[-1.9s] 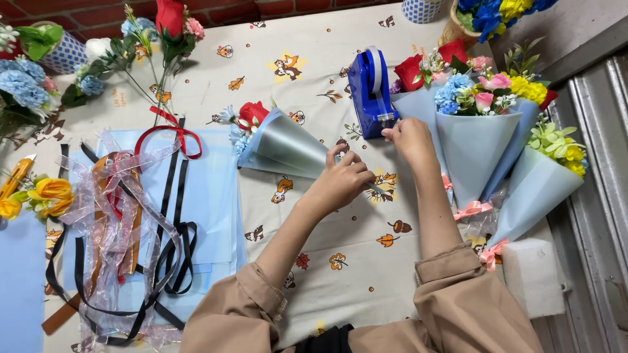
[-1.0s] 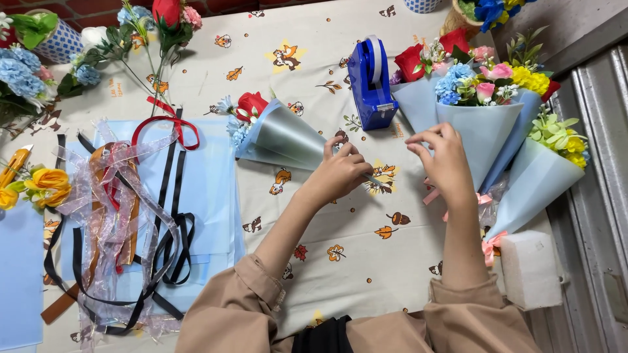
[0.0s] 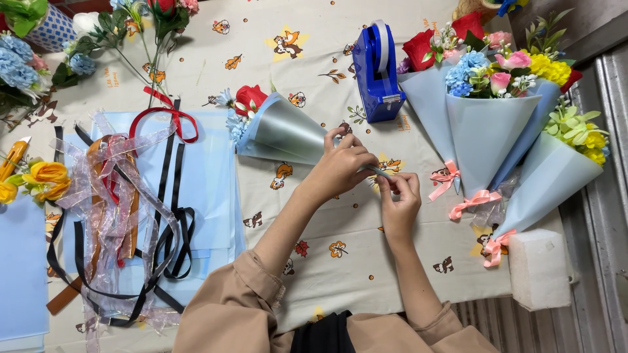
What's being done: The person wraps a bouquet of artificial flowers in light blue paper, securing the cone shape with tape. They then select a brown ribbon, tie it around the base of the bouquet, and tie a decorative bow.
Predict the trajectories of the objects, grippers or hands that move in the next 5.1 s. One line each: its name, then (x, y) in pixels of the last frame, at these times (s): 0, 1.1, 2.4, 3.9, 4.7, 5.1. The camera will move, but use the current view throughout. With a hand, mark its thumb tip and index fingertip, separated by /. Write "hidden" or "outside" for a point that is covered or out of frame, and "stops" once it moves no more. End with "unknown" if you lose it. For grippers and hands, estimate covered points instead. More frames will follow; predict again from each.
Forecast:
red rose bouquet in light blue paper cone: (283, 131) (281, 131) (283, 132) (284, 135) (297, 142) (296, 141)
left hand: (373, 172)/(374, 165) (367, 173)/(370, 157) (372, 175)/(372, 161) (366, 180)/(371, 167) (251, 164)/(243, 153) (243, 169)/(240, 163)
right hand: (379, 175)/(382, 183) (376, 181)/(384, 171) (374, 171)/(381, 170) (376, 181)/(378, 177) (379, 185)/(382, 174) (380, 182)/(383, 175)

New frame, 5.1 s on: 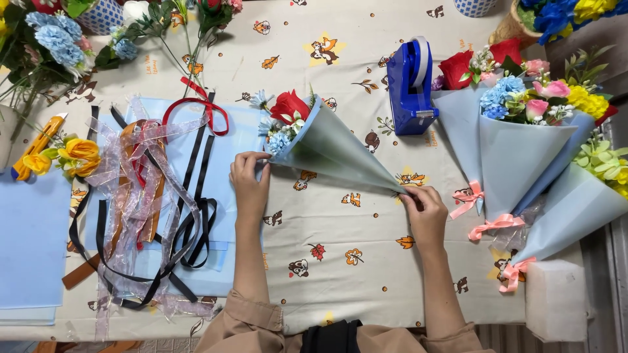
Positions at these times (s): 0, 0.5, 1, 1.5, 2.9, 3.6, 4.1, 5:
red rose bouquet in light blue paper cone: (325, 145) (327, 140) (326, 143) (327, 146) (331, 159) (344, 149) (351, 147) (354, 150)
left hand: (269, 167)/(268, 161) (273, 161)/(274, 159) (273, 159)/(273, 158) (255, 162)/(261, 160) (357, 247)/(345, 239) (304, 157)/(303, 148) (327, 126)/(321, 120) (325, 122)/(323, 125)
right hand: (403, 194)/(406, 187) (403, 192)/(407, 185) (404, 191)/(408, 187) (404, 197)/(406, 190) (367, 241)/(364, 238) (412, 208)/(414, 198) (414, 207)/(420, 194) (414, 208)/(421, 196)

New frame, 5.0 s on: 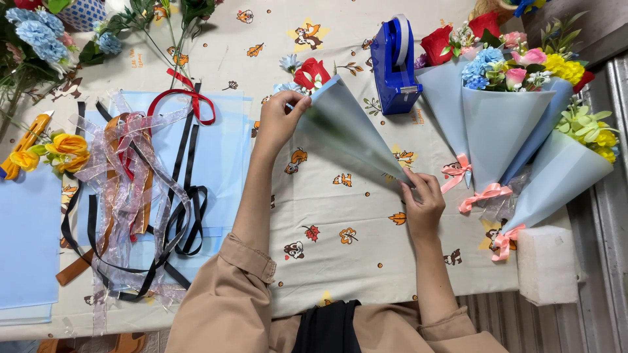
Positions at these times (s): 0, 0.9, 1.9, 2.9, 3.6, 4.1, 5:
red rose bouquet in light blue paper cone: (339, 126) (332, 125) (323, 131) (323, 129) (322, 121) (324, 121) (322, 126)
left hand: (310, 98)/(308, 102) (274, 123)/(280, 117) (338, 224)/(331, 229) (326, 224)/(329, 223) (330, 219)/(334, 217) (340, 222)/(341, 216) (306, 184)/(307, 175)
right hand: (402, 180)/(408, 167) (393, 186)/(400, 169) (367, 204)/(362, 194) (371, 125)/(365, 116) (343, 83)/(345, 87) (343, 80)/(344, 84) (343, 207)/(350, 208)

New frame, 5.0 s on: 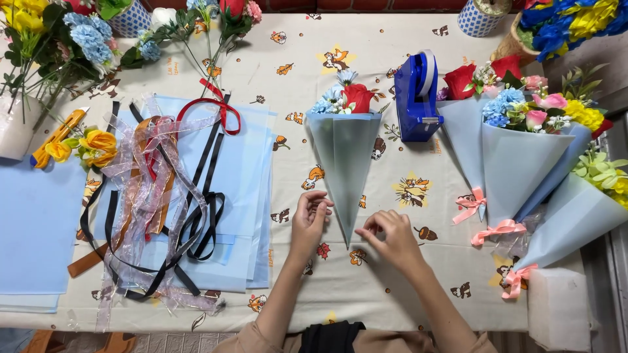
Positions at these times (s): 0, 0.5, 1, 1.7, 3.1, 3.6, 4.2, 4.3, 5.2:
red rose bouquet in light blue paper cone: (345, 149) (344, 142) (342, 128) stops
long black ribbon: (206, 226) (206, 226) (206, 226) (206, 226) (206, 226) (209, 214) (244, 205) (249, 207) (304, 219)
left hand: (324, 203)/(325, 195) (321, 196)/(325, 189) (322, 196)/(326, 188) (323, 198)/(327, 191) (194, 216)/(185, 203) (196, 215)/(187, 202) (194, 215)/(183, 205) (189, 217)/(184, 208) (332, 213)/(326, 214)
right hand: (357, 230)/(364, 231) (348, 236)/(359, 239) (353, 218)/(365, 207) (352, 237)/(349, 220) (221, 215)/(203, 212) (228, 202)/(217, 199) (300, 191)/(289, 190) (311, 194)/(302, 190) (398, 207)/(394, 197)

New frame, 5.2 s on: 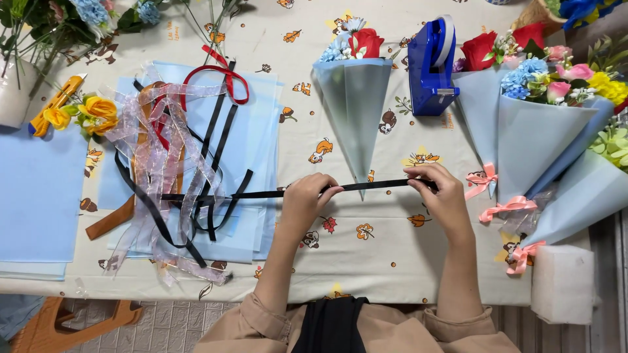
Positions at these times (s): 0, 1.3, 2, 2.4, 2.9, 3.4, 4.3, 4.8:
long black ribbon: (314, 190) (218, 183) (258, 155) stops
sheer pink ribbon: (201, 165) (201, 165) (223, 165) (236, 125) (245, 189) (319, 189) (238, 144) hidden
short black ribbon: (167, 131) (167, 131) (167, 131) (242, 152) (291, 193) stops
left hand: (341, 187)/(335, 187) (198, 198)/(209, 189) (213, 199)/(224, 188) (209, 201)/(214, 188) (246, 189)/(243, 174) (286, 187)/(284, 189) (194, 185)/(195, 173) (186, 155)/(187, 142)
right hand: (409, 181)/(406, 170) (269, 158)/(250, 147) (231, 145)/(223, 138) (271, 129)/(265, 123) (281, 211)/(271, 211) (360, 183)/(350, 173) (278, 153)/(271, 147) (201, 133)/(183, 122)

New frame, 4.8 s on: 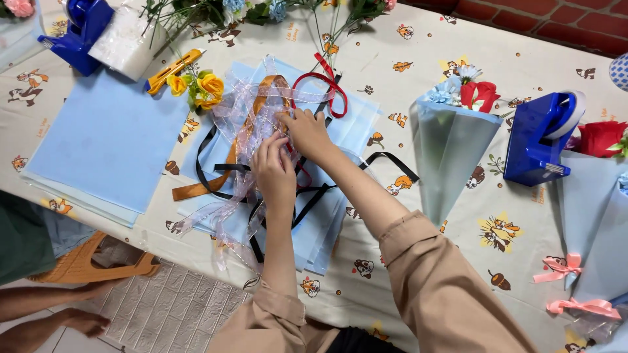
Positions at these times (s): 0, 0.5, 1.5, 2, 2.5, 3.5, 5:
brown satin ribbon: (238, 142) (299, 116) (427, 192) (468, 209) (472, 233) (474, 246) (473, 258)
bunch of sheer pink ribbons: (249, 137) (249, 147) (265, 154) stops
left hand: (282, 152)/(287, 141) (290, 158)/(290, 140) (416, 191)/(415, 160) (372, 162)/(393, 160) (376, 184)/(374, 156) (382, 199)/(385, 186) (416, 270)/(411, 263)
right hand: (291, 132)/(279, 117) (322, 133)/(322, 132) (483, 192)/(464, 183) (556, 256)/(566, 228) (546, 253)/(538, 244) (455, 250)/(455, 234) (507, 263)/(515, 247)

